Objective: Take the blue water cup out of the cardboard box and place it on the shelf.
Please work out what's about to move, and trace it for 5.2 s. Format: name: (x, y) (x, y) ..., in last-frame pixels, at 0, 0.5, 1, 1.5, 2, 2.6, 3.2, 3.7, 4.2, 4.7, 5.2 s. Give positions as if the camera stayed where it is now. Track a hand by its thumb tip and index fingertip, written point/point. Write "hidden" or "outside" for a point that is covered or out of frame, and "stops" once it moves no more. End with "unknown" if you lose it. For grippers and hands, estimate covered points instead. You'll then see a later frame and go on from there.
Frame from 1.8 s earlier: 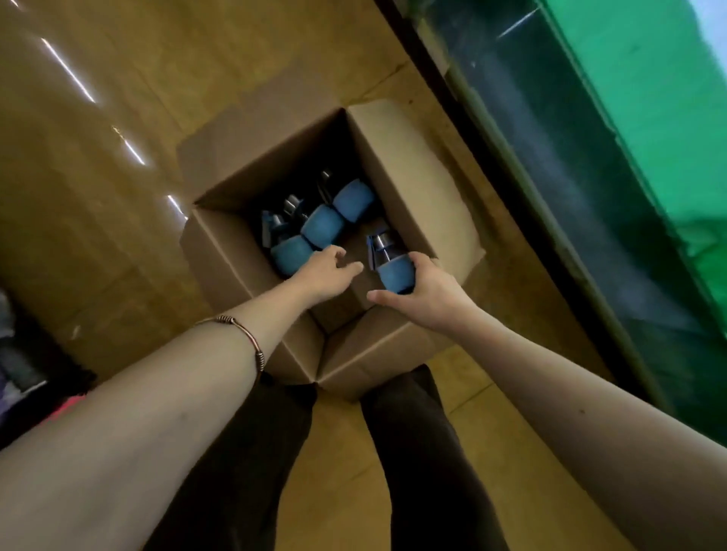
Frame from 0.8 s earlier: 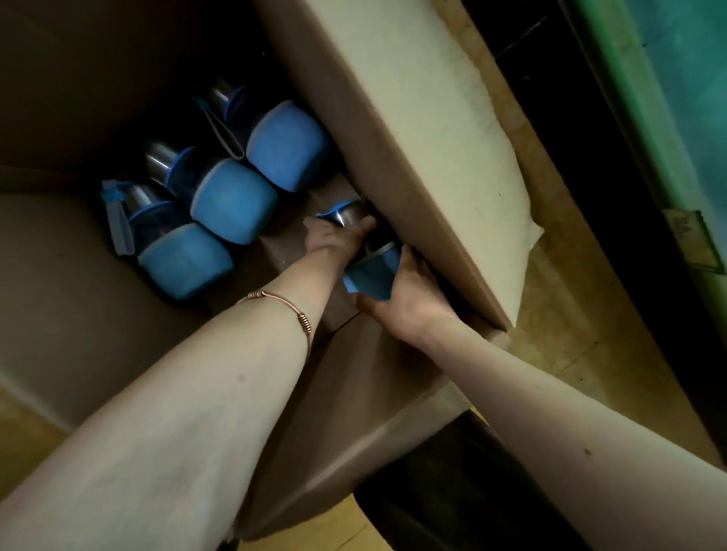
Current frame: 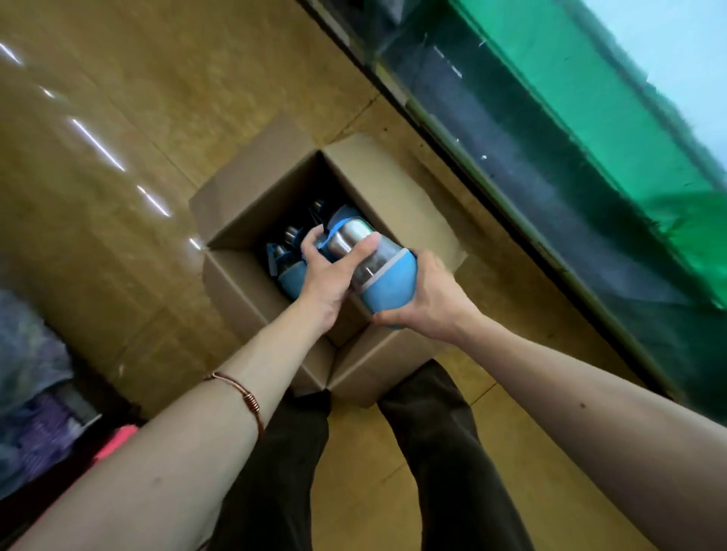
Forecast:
blue-sleeved water cup with steel lid: (371, 264) (323, 482) hidden hidden hidden hidden hidden hidden hidden hidden hidden
left hand: (379, 235)/(334, 228) (347, 384)/(297, 264) unknown
right hand: (371, 317)/(401, 254) outside/(441, 354) unknown

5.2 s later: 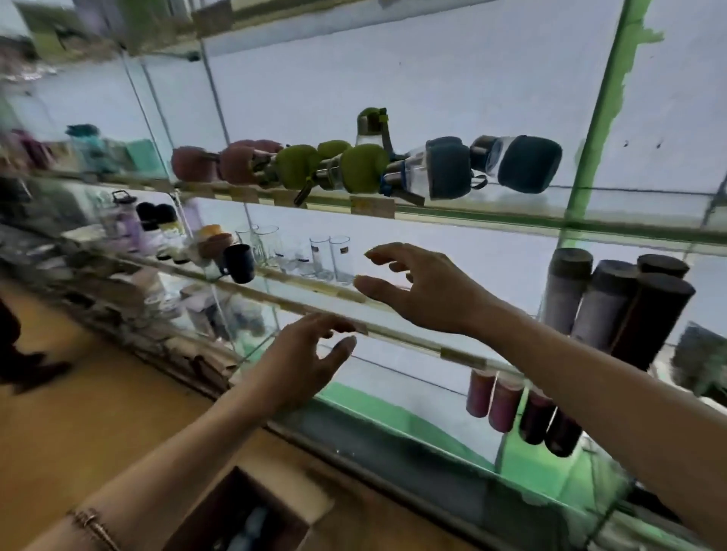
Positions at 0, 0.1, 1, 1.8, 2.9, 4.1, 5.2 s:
blue-sleeved water cup with steel lid: hidden outside outside outside outside (204, 461) (242, 476)
left hand: (357, 336)/(358, 327) (322, 351)/(326, 339) (163, 462)/(169, 456) (206, 531)/(203, 520) outside (204, 462)/(200, 446) (235, 457)/(274, 374)
right hand: (355, 276)/(362, 247) (310, 290)/(322, 262) (156, 410)/(176, 400) (217, 517)/(231, 507) outside (202, 495)/(227, 465) (266, 537)/(324, 422)

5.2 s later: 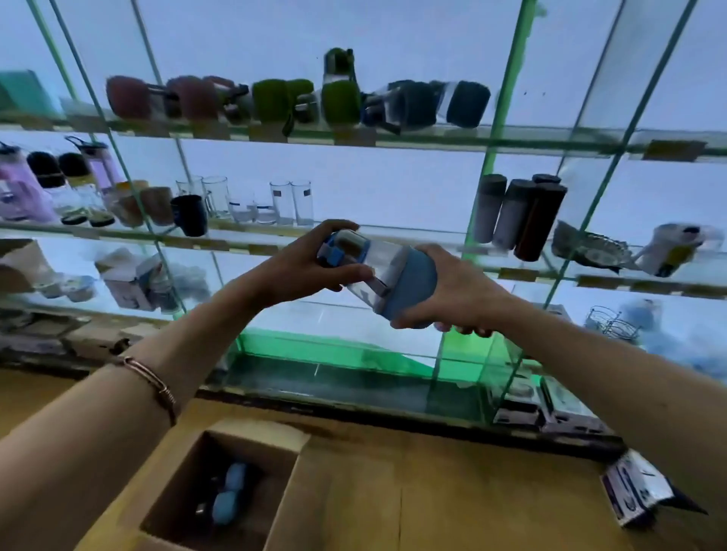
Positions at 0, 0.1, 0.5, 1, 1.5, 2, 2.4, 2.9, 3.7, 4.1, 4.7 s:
blue-sleeved water cup with steel lid: (384, 275) (425, 257) (506, 187) (467, 132) (465, 111) (484, 91) (475, 107) (472, 105) (480, 107) (480, 107) hidden
left hand: (369, 272)/(361, 233) (405, 255)/(396, 216) (490, 185)/(470, 141) (453, 130)/(450, 93) (455, 112)/(454, 82) (484, 96)/(471, 69) (466, 116)/(454, 88) (454, 125)/(448, 103) (434, 199)/(434, 192) (372, 277)/(382, 260) (164, 375)/(168, 354)
right hand: (393, 322)/(404, 258) (435, 317)/(441, 246) (511, 249)/(520, 169) (473, 176)/(484, 117) (471, 149)/(485, 96) (494, 126)/(496, 75) (480, 111)/(486, 88) (474, 116)/(501, 87) (462, 143)/(461, 133) (384, 221)/(378, 216) (175, 313)/(188, 298)

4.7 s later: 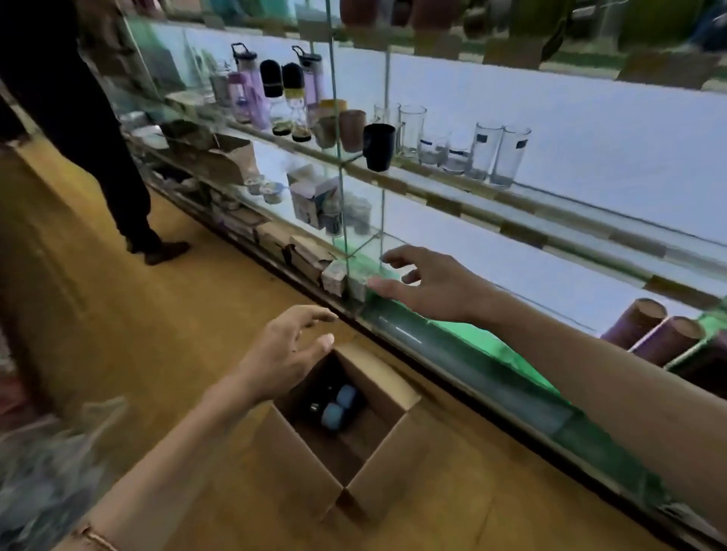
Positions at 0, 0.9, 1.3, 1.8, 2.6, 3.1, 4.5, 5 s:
blue-sleeved water cup with steel lid: (327, 415) (327, 415) (327, 415) (327, 415) (331, 409) (341, 376) (449, 273) outside
left hand: (334, 335)/(342, 311) (327, 360)/(329, 354) (317, 383)/(318, 376) (324, 402)/(315, 409) (329, 396)/(324, 405) (346, 360)/(339, 367) (435, 243)/(448, 234) outside
right hand: (365, 278)/(377, 256) (347, 339)/(360, 336) (336, 379)/(354, 375) (329, 412)/(347, 410) (324, 416)/(347, 410) (336, 395)/(356, 377) (436, 326)/(485, 264) outside

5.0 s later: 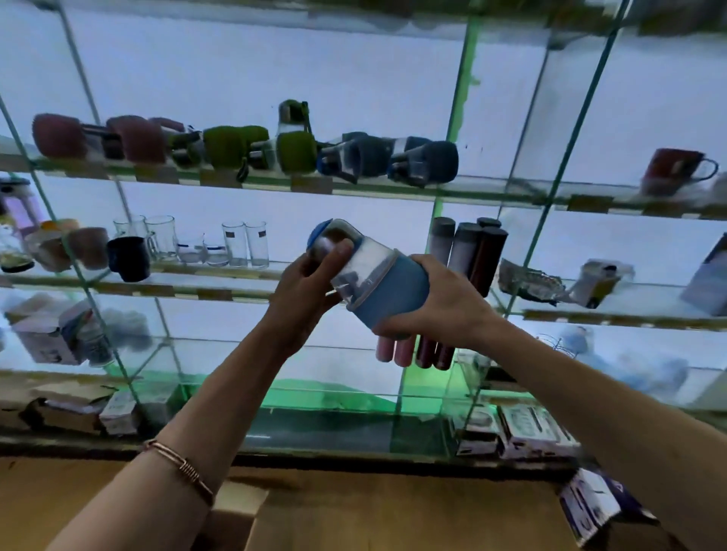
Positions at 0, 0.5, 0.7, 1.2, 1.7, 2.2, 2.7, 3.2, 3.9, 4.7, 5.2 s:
blue-sleeved water cup with steel lid: (371, 276) (444, 214) (466, 186) (473, 131) (481, 144) (469, 157) (469, 158) (471, 153) (493, 143) hidden hidden
left hand: (347, 249)/(357, 248) (422, 182)/(405, 185) (440, 161)/(440, 169) (469, 125)/(461, 108) (476, 148)/(474, 133) (454, 164)/(447, 159) (453, 166)/(456, 149) (460, 130)/(464, 128) (440, 184)/(444, 176) (226, 405)/(225, 382) (110, 479)/(111, 469)
right hand: (380, 329)/(398, 273) (446, 250)/(464, 209) (464, 220)/(478, 184) (480, 168)/(489, 125) (490, 170)/(495, 134) (476, 176)/(473, 141) (475, 176)/(477, 142) (472, 148)/(489, 123) (473, 164)/(476, 144) (241, 335)/(243, 312) (112, 420)/(128, 400)

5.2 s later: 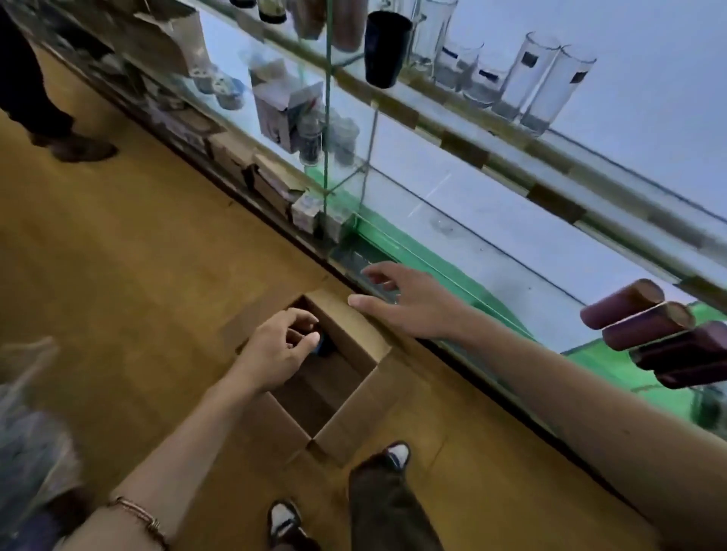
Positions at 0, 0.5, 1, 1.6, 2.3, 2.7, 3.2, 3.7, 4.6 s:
blue-sleeved water cup with steel lid: (321, 343) (321, 343) (321, 343) (311, 340) (303, 344) (311, 318) (330, 285) (320, 266) outside
left hand: (317, 333)/(319, 321) (304, 301)/(299, 298) (299, 327)/(291, 324) (306, 329)/(299, 341) (304, 333)/(297, 338) (320, 309)/(316, 309) (332, 276)/(298, 263) (323, 262)/(307, 229) outside
right hand: (346, 293)/(357, 265) (331, 263)/(333, 244) (315, 320)/(323, 307) (306, 346)/(322, 342) (308, 349)/(329, 339) (304, 334)/(328, 312) (333, 306)/(343, 277) (306, 303)/(339, 258) outside

